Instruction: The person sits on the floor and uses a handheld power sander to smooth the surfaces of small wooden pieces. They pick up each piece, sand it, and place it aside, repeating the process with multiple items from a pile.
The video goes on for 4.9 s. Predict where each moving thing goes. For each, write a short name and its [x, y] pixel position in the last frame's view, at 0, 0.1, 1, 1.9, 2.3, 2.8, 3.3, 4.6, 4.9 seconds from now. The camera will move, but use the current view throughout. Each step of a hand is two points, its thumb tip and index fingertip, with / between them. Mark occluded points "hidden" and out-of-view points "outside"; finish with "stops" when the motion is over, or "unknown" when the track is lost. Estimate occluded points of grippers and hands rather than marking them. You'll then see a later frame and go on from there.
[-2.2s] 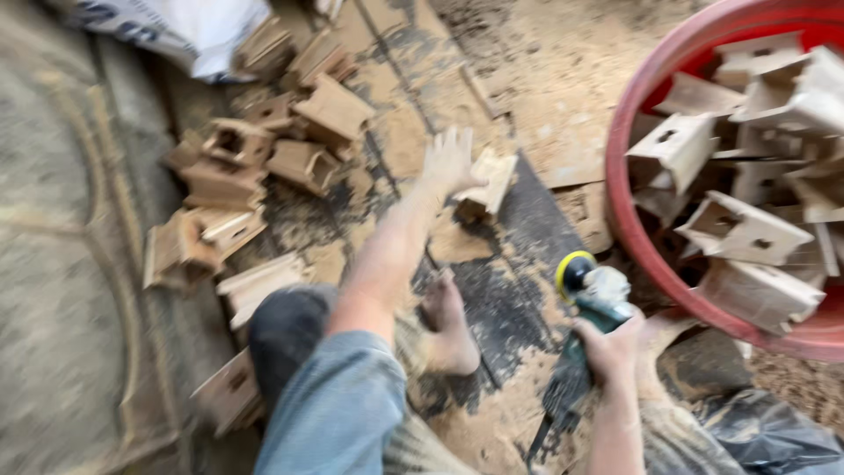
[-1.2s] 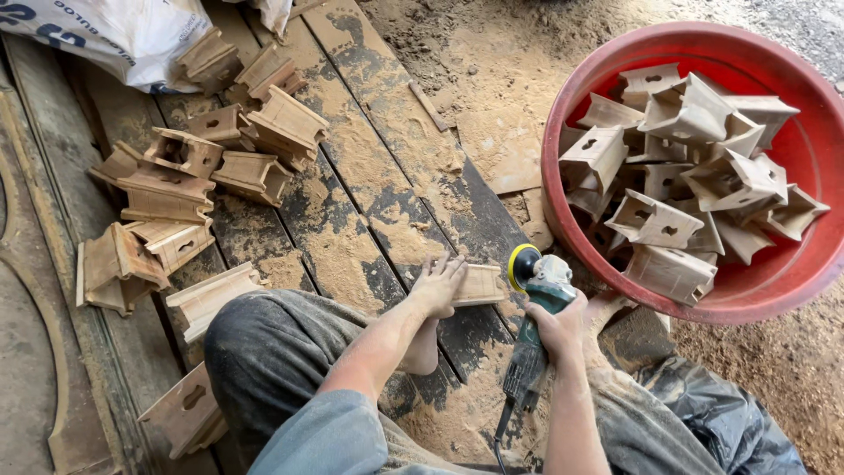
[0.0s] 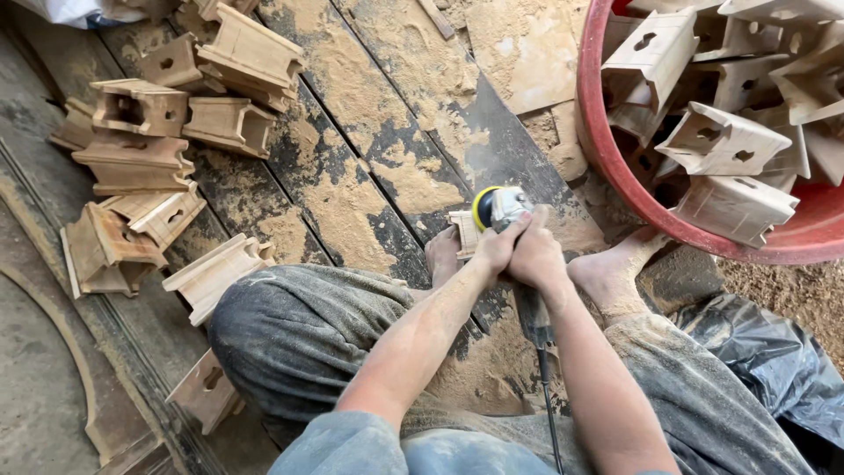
teal power sander with yellow disc: [517, 240] [498, 240] [529, 251] [516, 274] [502, 275] [499, 274] [486, 272] [516, 290] [545, 279]
left hand: [559, 205]/[523, 226] [531, 205]/[500, 225] [558, 216]/[532, 231] [553, 251]/[531, 259] [535, 250]/[517, 259] [521, 253]/[513, 265] [509, 249]/[502, 257] [539, 274]/[534, 282] [576, 264]/[556, 272]
right hand: [518, 222]/[529, 224] [508, 223]/[522, 222] [538, 232]/[549, 226] [526, 261]/[542, 254] [512, 263]/[526, 252] [497, 264]/[517, 246] [487, 267]/[505, 246] [520, 291]/[538, 265] [536, 277]/[556, 255]

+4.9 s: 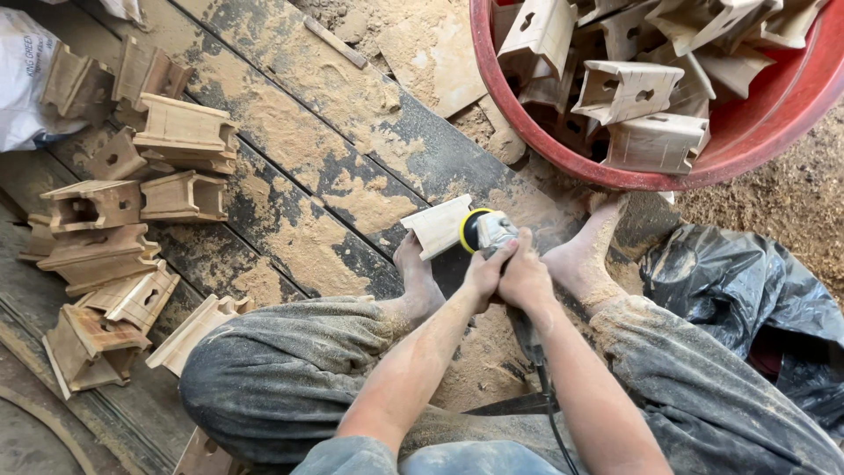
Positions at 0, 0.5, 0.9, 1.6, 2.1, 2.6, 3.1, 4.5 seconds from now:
teal power sander with yellow disc: [505, 260] [480, 236] [537, 233] [537, 231] [528, 238] [513, 245] [456, 264] [489, 252]
hollow carved wooden block: [440, 227] [428, 223] [451, 228] [446, 217] [440, 210] [439, 223] stops
left hand: [527, 237]/[516, 251] [462, 234]/[443, 237] [444, 242]/[443, 206] [420, 192]/[424, 206] [438, 217]/[398, 191] [435, 238]/[406, 212] [468, 233]/[463, 252] [509, 232]/[499, 249]
right hand: [495, 260]/[510, 235] [470, 243]/[494, 204] [516, 234]/[559, 202] [511, 229]/[557, 202] [509, 242]/[551, 209] [494, 253]/[531, 214] [448, 277]/[465, 234] [486, 241]/[506, 228]

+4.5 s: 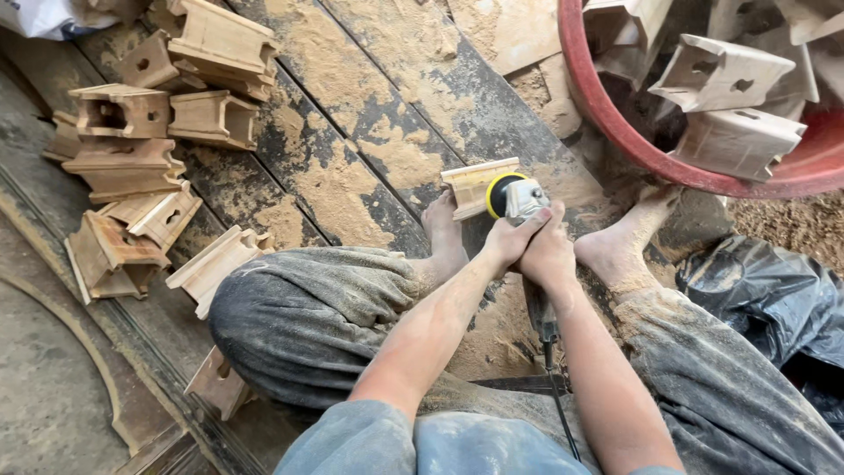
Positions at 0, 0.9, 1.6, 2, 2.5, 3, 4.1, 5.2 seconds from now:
teal power sander with yellow disc: [530, 231] [511, 253] [509, 244] [490, 243] [484, 242] [500, 221] [509, 201] [506, 199]
left hand: [559, 214]/[540, 229] [534, 230]/[526, 249] [533, 223]/[521, 241] [501, 225]/[493, 238] [559, 206]/[544, 224] [529, 190]/[518, 208] [537, 178]/[519, 198] [539, 171]/[518, 192]
right hand: [529, 218]/[551, 208] [515, 247]/[533, 229] [510, 253]/[532, 223] [503, 257]/[519, 220] [497, 248]/[507, 218] [507, 216]/[524, 194] [516, 180]/[526, 175] [508, 183]/[522, 174]

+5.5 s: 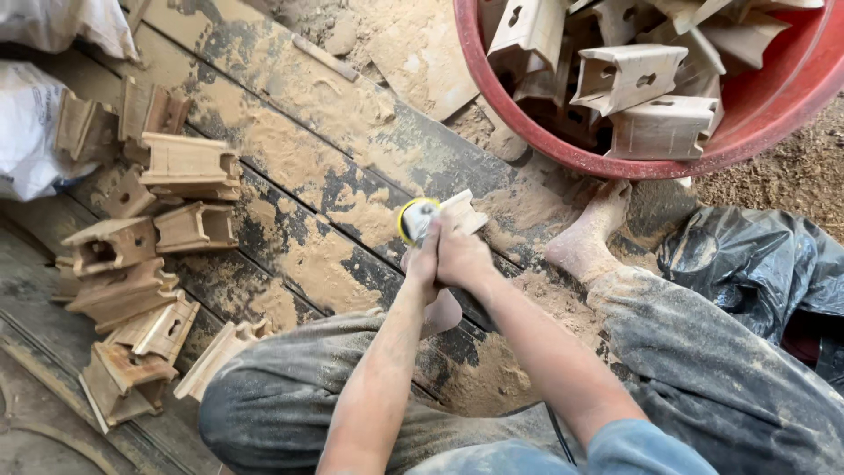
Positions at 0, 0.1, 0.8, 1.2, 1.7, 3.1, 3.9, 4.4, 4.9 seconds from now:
teal power sander with yellow disc: [438, 247] [436, 250] [446, 249] [469, 255] [532, 259] [552, 243] [554, 245] [557, 238] [573, 240]
hollow carved wooden block: [455, 219] [455, 219] [455, 219] [455, 219] [447, 225] [435, 228] [446, 243] [432, 234] [201, 216]
left hand: [470, 221]/[463, 241] [469, 228]/[461, 246] [464, 222]/[442, 236] [489, 222]/[484, 240] [471, 248]/[440, 229] [437, 263]/[419, 217] [455, 256]/[443, 232] [427, 265]/[427, 206] [218, 254]/[137, 192]
right hand: [433, 241]/[446, 221] [426, 250]/[441, 229] [450, 256]/[459, 217] [470, 255]/[484, 224] [515, 258]/[547, 228] [531, 234]/[574, 211] [532, 238]/[568, 224] [535, 234]/[566, 221] [553, 230]/[568, 214]

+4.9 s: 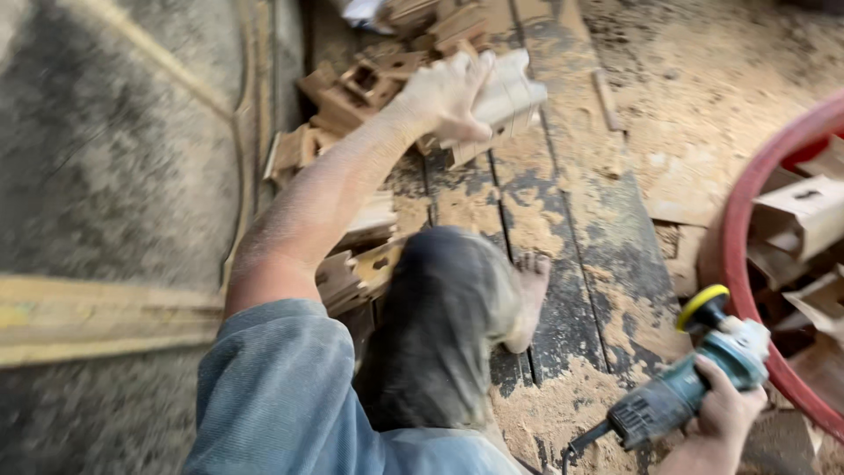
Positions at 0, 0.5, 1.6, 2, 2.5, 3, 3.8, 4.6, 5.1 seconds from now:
teal power sander with yellow disc: [705, 376] [711, 389] [653, 301] [663, 334] [653, 385] [618, 359] [575, 337] [605, 350] [633, 366]
hollow carved wooden block: [498, 106] [393, 239] hidden hidden hidden hidden hidden hidden hidden
hollow carved wooden block: [466, 76] [466, 76] [469, 75] [484, 99] [541, 277] [535, 287] [532, 273] [537, 282] [540, 290]
left hand: [486, 135]/[487, 57] [409, 272]/[401, 222] [457, 86]/[447, 53] [489, 120]/[483, 113] [537, 266]/[524, 258] [537, 307]/[532, 279] [568, 310]/[560, 299] [541, 311]/[540, 292] [540, 313]/[540, 295]
right hand: [697, 354]/[719, 355] [693, 398]/[728, 388] [639, 300]/[639, 294] [652, 330]/[652, 325] [659, 378]/[628, 370] [593, 351]/[647, 334] [550, 333]/[599, 311] [585, 348]/[632, 332] [609, 352]/[662, 351]

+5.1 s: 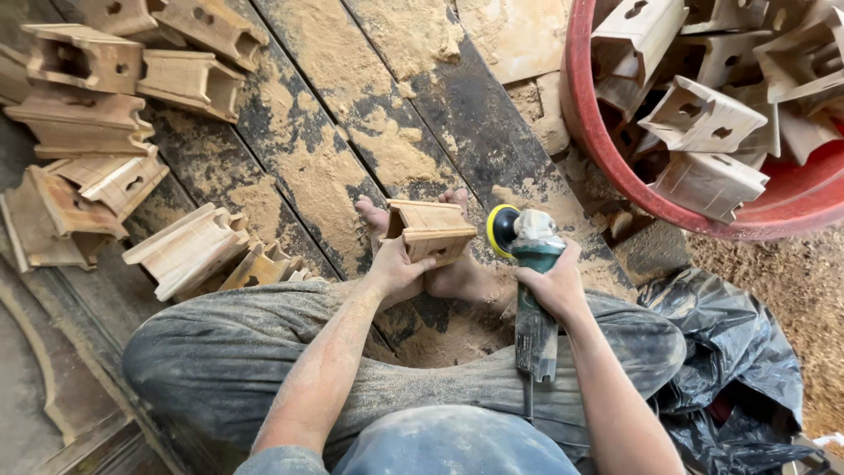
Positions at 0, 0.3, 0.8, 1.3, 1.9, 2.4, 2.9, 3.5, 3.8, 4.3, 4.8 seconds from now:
teal power sander with yellow disc: [537, 270] [550, 289] [482, 285] [474, 287] [499, 281] [520, 271] [548, 288] [465, 295] [477, 294] [501, 282] [524, 272]
hollow carved wooden block: [430, 231] [431, 249] [410, 223] [414, 224] [419, 228] [426, 227] [429, 239] [415, 226] [419, 227] [423, 231] [426, 231]
left hand: [438, 259]/[432, 238] [434, 271]/[422, 228] [445, 264]/[429, 236] [435, 259]/[426, 257] [439, 255]/[430, 243] [434, 257]/[423, 244] [433, 261]/[429, 231] [435, 256]/[438, 268] [436, 271]/[431, 269] [436, 265]/[432, 255] [435, 260]/[431, 250]
right hand: [512, 271]/[557, 240] [532, 293]/[581, 258] [453, 292]/[496, 240] [452, 298]/[486, 247] [475, 286]/[517, 248] [498, 271]/[540, 240] [526, 289]/[578, 257] [447, 307]/[478, 253] [457, 302]/[488, 250] [481, 291]/[522, 249] [505, 278]/[545, 243]

